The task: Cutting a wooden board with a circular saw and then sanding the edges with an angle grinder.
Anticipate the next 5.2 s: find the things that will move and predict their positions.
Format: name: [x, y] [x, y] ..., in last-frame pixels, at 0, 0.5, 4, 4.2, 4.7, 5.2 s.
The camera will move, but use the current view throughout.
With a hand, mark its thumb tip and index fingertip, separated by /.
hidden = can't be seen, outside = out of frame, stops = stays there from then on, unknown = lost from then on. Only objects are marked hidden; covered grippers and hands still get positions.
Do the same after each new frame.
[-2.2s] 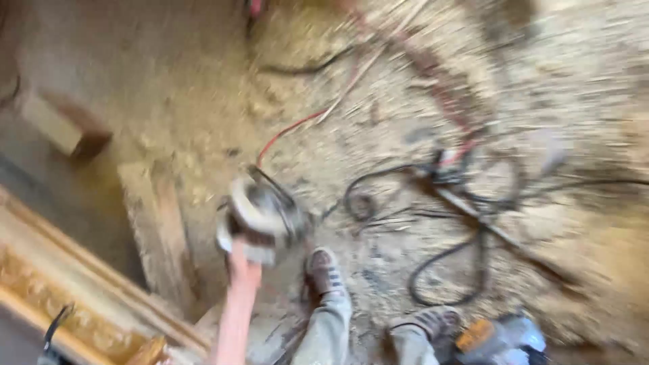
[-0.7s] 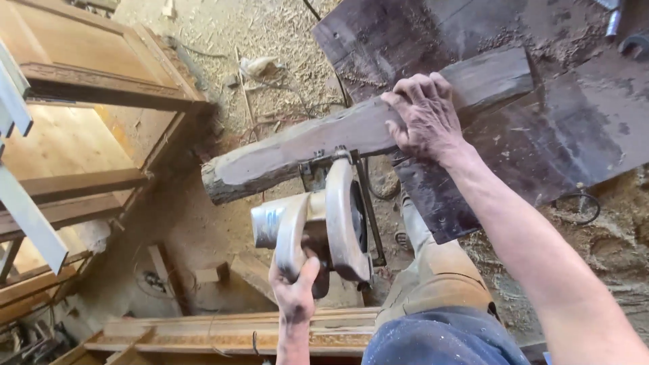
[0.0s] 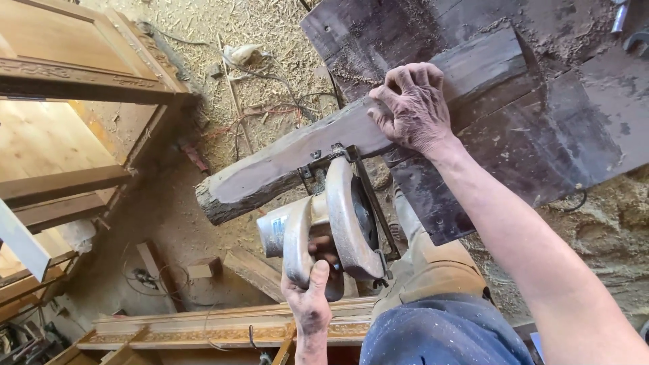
silver circular saw: [327, 221] [327, 216] [264, 247] [265, 252] [257, 241] [283, 227]
dark wooden board: [365, 127] [361, 127] [467, 145] [426, 169] [418, 143] [410, 122]
left hand: [324, 262]/[315, 242] [323, 252]/[316, 246] [253, 253]/[257, 258] [257, 254]/[258, 258] [242, 245]/[239, 245] [270, 262]/[266, 252]
right hand: [371, 112]/[375, 95] [374, 112]/[378, 97] [418, 183]/[479, 127] [426, 201]/[423, 151] [409, 165]/[389, 135] [390, 128]/[377, 109]

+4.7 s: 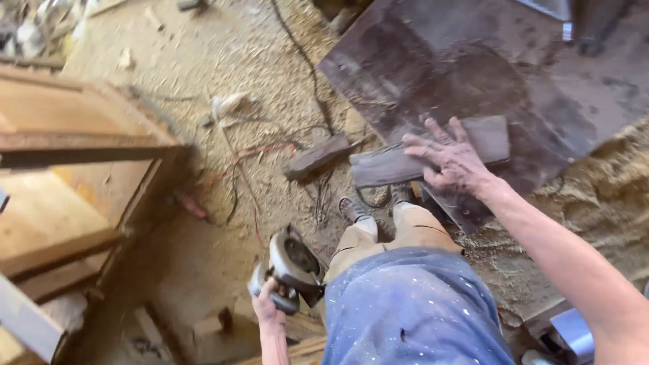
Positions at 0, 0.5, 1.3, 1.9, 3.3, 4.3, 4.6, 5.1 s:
silver circular saw: [288, 272] [333, 243] [351, 231] [349, 217] [340, 189] [321, 303] [313, 307] [304, 283]
dark wooden board: [430, 152] [423, 135] [423, 135] [424, 134] [426, 133] [413, 165] [430, 171] [431, 178]
left hand: [274, 279]/[271, 279] [329, 277]/[322, 269] [349, 261]/[343, 255] [345, 244]/[339, 240] [332, 215]/[315, 202] [308, 315]/[304, 308] [301, 317]/[295, 311] [292, 305]/[288, 290]
right hand: [426, 172]/[405, 150] [406, 143]/[393, 129] [395, 143]/[391, 134] [394, 143]/[391, 133] [394, 141]/[392, 130] [400, 185]/[420, 146] [438, 200]/[418, 184] [439, 175]/[426, 133]

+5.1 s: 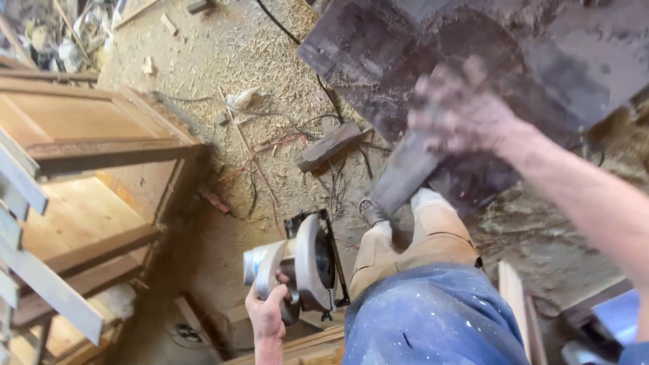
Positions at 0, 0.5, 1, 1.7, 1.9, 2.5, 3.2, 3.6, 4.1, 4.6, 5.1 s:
silver circular saw: [297, 266] [322, 248] [353, 241] [357, 242] [353, 239] [358, 230] [364, 217] [369, 213] [373, 210] [380, 206] [379, 205]
left hand: [285, 287]/[282, 273] [306, 280]/[308, 275] [335, 270]/[339, 265] [339, 266]/[342, 254] [337, 259]/[334, 255] [342, 248]/[337, 250] [344, 239]/[344, 234] [348, 235]/[348, 229] [354, 232]/[354, 226] [362, 224]/[362, 220] [363, 224]/[364, 217]
right hand: [428, 148]/[408, 103] [435, 133]/[427, 96] [427, 124]/[444, 81] [426, 123]/[441, 82] [425, 123]/[440, 81] [424, 123]/[440, 83] [424, 133]/[436, 96] [436, 137]/[442, 99] [440, 150]/[443, 112] [434, 156]/[437, 116] [435, 155]/[438, 112]

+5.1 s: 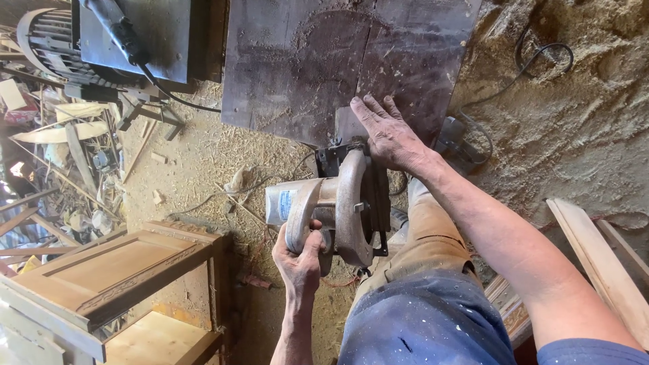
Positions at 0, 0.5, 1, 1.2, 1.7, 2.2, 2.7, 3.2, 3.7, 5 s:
silver circular saw: [328, 206] [328, 205] [328, 205] [328, 205] [330, 203] [332, 200] [333, 201] [330, 207] [313, 226] [302, 294]
dark wooden board: [355, 134] [355, 133] [355, 133] [354, 133] [355, 133] [363, 133] [363, 129] [361, 134] [323, 147] hidden
left hand: [323, 230]/[318, 223] [323, 230]/[319, 222] [324, 230]/[321, 222] [323, 230]/[321, 222] [323, 233]/[320, 221] [324, 229]/[322, 218] [324, 229]/[322, 219] [326, 237]/[323, 226] [307, 258]/[301, 247] [287, 316]/[281, 307]
right hand: [375, 139]/[352, 104] [373, 139]/[353, 105] [372, 141]/[351, 106] [372, 141]/[351, 106] [366, 135]/[348, 109] [387, 222]/[380, 229] [386, 223]/[378, 224] [386, 222]/[377, 225] [376, 226]/[378, 239] [422, 204]/[418, 194]

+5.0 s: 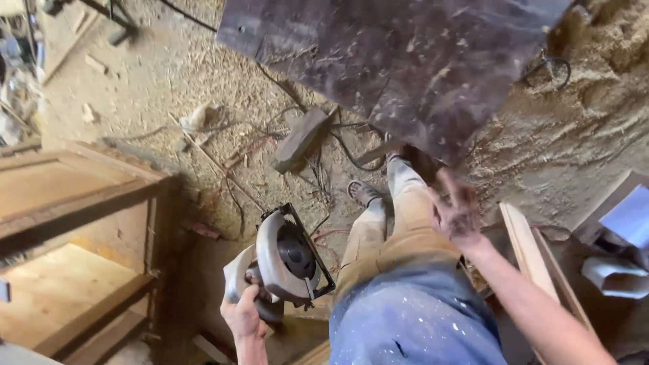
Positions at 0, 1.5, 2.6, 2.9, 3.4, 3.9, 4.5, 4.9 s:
silver circular saw: [278, 264] hidden [292, 291] [277, 285] [272, 277] [292, 256] [313, 241] [315, 241]
dark wooden board: hidden [317, 184] [367, 107] [399, 133] [369, 111] [381, 122] stops
right hand: [429, 194]/[428, 184] [324, 188]/[324, 180] [367, 132]/[374, 142] [407, 129]/[400, 105] [380, 51]/[383, 7] [379, 78]/[382, 50] stops

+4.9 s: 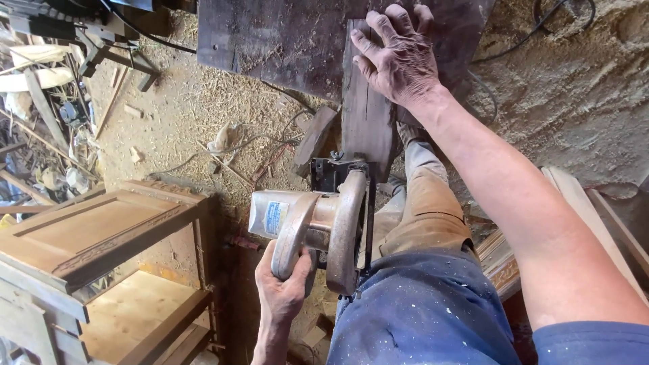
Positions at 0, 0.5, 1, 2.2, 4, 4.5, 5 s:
silver circular saw: [316, 225] [315, 218] [316, 205] [318, 166] [338, 209] [318, 209] [272, 215]
dark wooden board: [369, 101] [370, 103] [370, 101] [370, 82] hidden hidden [375, 104]
left hand: [310, 252]/[305, 256] [310, 248]/[302, 255] [310, 233]/[301, 243] [313, 187]/[306, 196] [346, 222]/[344, 224] [326, 216]/[329, 217] [340, 188]/[349, 174]

